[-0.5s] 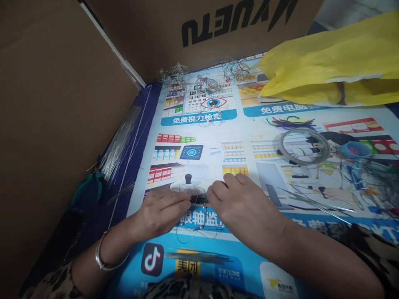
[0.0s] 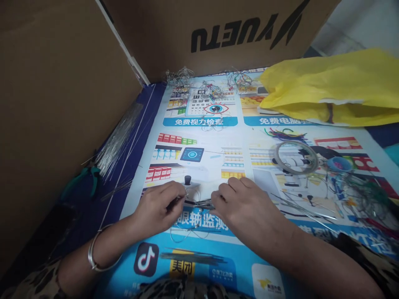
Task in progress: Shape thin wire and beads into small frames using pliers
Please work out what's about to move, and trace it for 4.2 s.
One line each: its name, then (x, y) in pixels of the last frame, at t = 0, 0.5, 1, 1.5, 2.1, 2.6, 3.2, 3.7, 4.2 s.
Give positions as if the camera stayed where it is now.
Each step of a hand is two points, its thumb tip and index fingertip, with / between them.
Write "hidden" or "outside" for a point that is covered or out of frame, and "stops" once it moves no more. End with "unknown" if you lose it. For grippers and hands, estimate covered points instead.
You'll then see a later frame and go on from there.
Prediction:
yellow-handled needle-nose pliers: (209, 203) (208, 202) (207, 203) (213, 197) (214, 194) (214, 194) (216, 202) (218, 203) (211, 196)
left hand: (180, 198)/(186, 198) (186, 196)/(187, 196) (190, 190)/(187, 197) (189, 194)/(185, 198) (189, 194)/(189, 198) (190, 193)/(189, 196) (190, 195)/(187, 197) (189, 193)/(186, 195) (186, 194)/(185, 195)
right hand: (223, 203)/(222, 205) (222, 202)/(219, 201) (220, 201)/(218, 201) (217, 201)/(223, 197) (215, 198)/(228, 199) (214, 198)/(225, 198) (219, 207)/(230, 206) (222, 211)/(231, 212) (214, 202)/(222, 200)

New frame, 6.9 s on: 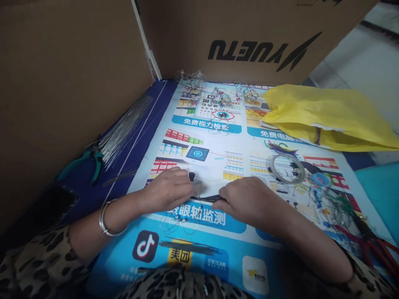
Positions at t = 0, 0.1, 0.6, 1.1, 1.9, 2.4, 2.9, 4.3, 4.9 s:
yellow-handled needle-nose pliers: (217, 199) (216, 199) (216, 199) (219, 196) (212, 193) stops
left hand: (193, 194)/(201, 192) (192, 193)/(201, 191) (194, 193)/(195, 194) (193, 190)/(192, 191) (193, 190)/(191, 191) (193, 190)/(191, 193) (193, 192)/(192, 195) (195, 194)/(195, 198) (190, 188)/(194, 191)
right hand: (215, 202)/(230, 205) (215, 203)/(231, 206) (215, 201)/(229, 204) (221, 197)/(233, 201) (212, 198)/(221, 196) (213, 196)/(220, 198) (216, 197)/(221, 199) (215, 196)/(221, 198) (211, 196)/(220, 196)

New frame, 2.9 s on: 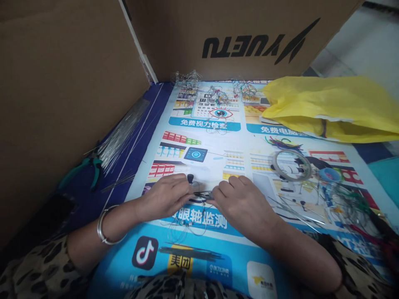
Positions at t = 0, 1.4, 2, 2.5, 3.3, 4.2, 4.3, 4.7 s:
yellow-handled needle-nose pliers: (208, 195) (209, 196) (210, 193) (208, 194) (207, 194) (214, 189) stops
beaded wire frame: (188, 213) (184, 213) stops
left hand: (191, 195)/(191, 198) (193, 197)/(193, 201) (188, 191)/(193, 194) (189, 191)/(193, 193) (191, 192)/(193, 194) (186, 186)/(190, 185) (185, 186)/(188, 185) (186, 181)/(184, 182)
right hand: (216, 199)/(221, 201) (215, 198)/(221, 200) (211, 198)/(220, 198) (209, 198)/(218, 198) (213, 196)/(219, 199) (212, 194)/(220, 192) stops

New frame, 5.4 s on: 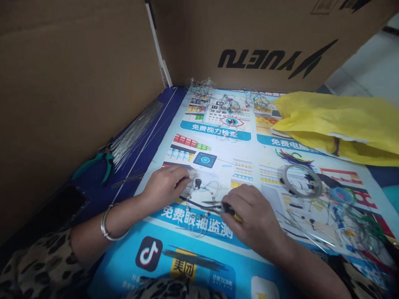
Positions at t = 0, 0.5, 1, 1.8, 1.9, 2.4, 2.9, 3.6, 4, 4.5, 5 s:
yellow-handled needle-nose pliers: (226, 208) (198, 263) (195, 269) (206, 259) (210, 257) (233, 212) (233, 187) (224, 169) (223, 169) (221, 165) (223, 163)
beaded wire frame: (199, 208) (203, 200) stops
short thin wire piece: hidden hidden hidden hidden hidden (209, 209) (213, 191) (213, 173) (213, 172) (212, 169) (211, 168)
left hand: (188, 179)/(187, 181) (185, 177)/(185, 176) (187, 179)/(188, 175) (188, 181)/(192, 175) (187, 180)/(191, 176) (194, 197)/(202, 195) (201, 185)/(202, 188) (201, 174)/(202, 176) (202, 175)/(204, 177) (200, 171)/(201, 173) (199, 166)/(203, 172)
right hand: (220, 209)/(223, 208) (202, 266)/(207, 256) (199, 259)/(207, 265) (220, 263)/(206, 254) (220, 262)/(203, 250) (222, 215)/(222, 224) (226, 196)/(222, 198) (223, 177)/(223, 180) (221, 175)/(222, 178) (219, 169)/(217, 172) (221, 170)/(219, 172)

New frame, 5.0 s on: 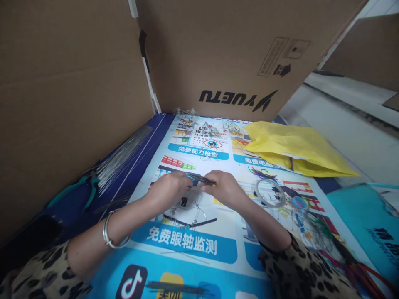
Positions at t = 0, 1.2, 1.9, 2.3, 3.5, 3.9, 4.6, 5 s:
yellow-handled needle-nose pliers: (205, 181) (208, 171) (213, 168) (213, 168) (210, 170) (211, 169) (219, 166) (223, 175)
short thin wire piece: (195, 186) (197, 179) (196, 182) (195, 183) (196, 179) (198, 177) stops
left hand: (185, 184)/(188, 191) (188, 176)/(191, 179) (196, 182)/(191, 183) (195, 180)/(190, 182) (195, 179)/(191, 179) (199, 175)/(193, 177) (187, 166)/(182, 169) (186, 167)/(180, 169)
right hand: (204, 188)/(202, 189) (203, 182)/(202, 180) (202, 179)/(204, 178) (200, 179)/(203, 180) (199, 179)/(202, 180) (199, 178)/(203, 179) (211, 168)/(211, 173) (212, 178)/(209, 182)

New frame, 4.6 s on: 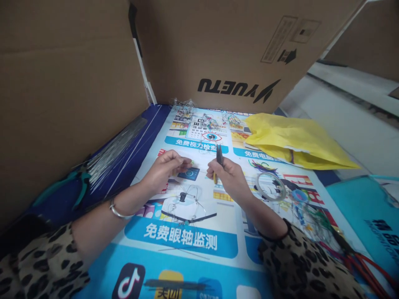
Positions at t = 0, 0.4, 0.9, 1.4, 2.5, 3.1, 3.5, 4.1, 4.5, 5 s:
yellow-handled needle-nose pliers: (219, 159) (224, 169) (213, 174) (208, 178) (205, 180) (205, 182) (206, 180) (210, 183) (209, 183) (202, 182)
short thin wire piece: (198, 168) (197, 168) (195, 171) (193, 174) (189, 178) (188, 179) (190, 178) (192, 177) (191, 179) (185, 182)
left hand: (186, 160)/(180, 163) (185, 160)/(178, 163) (187, 164)/(179, 167) (186, 164)/(179, 167) (186, 166)/(181, 169) (189, 166)/(182, 170) (189, 164)/(181, 168) (190, 170)/(188, 174) (192, 171)/(189, 175) (188, 168)/(183, 172)
right hand: (211, 162)/(211, 167) (212, 172)/(209, 177) (207, 178)/(206, 175) (207, 180)/(207, 177) (210, 179)/(208, 174) (211, 179)/(207, 176) (206, 181)/(209, 179) (206, 187)/(209, 187) (206, 188)/(208, 189) (210, 179)/(204, 174)

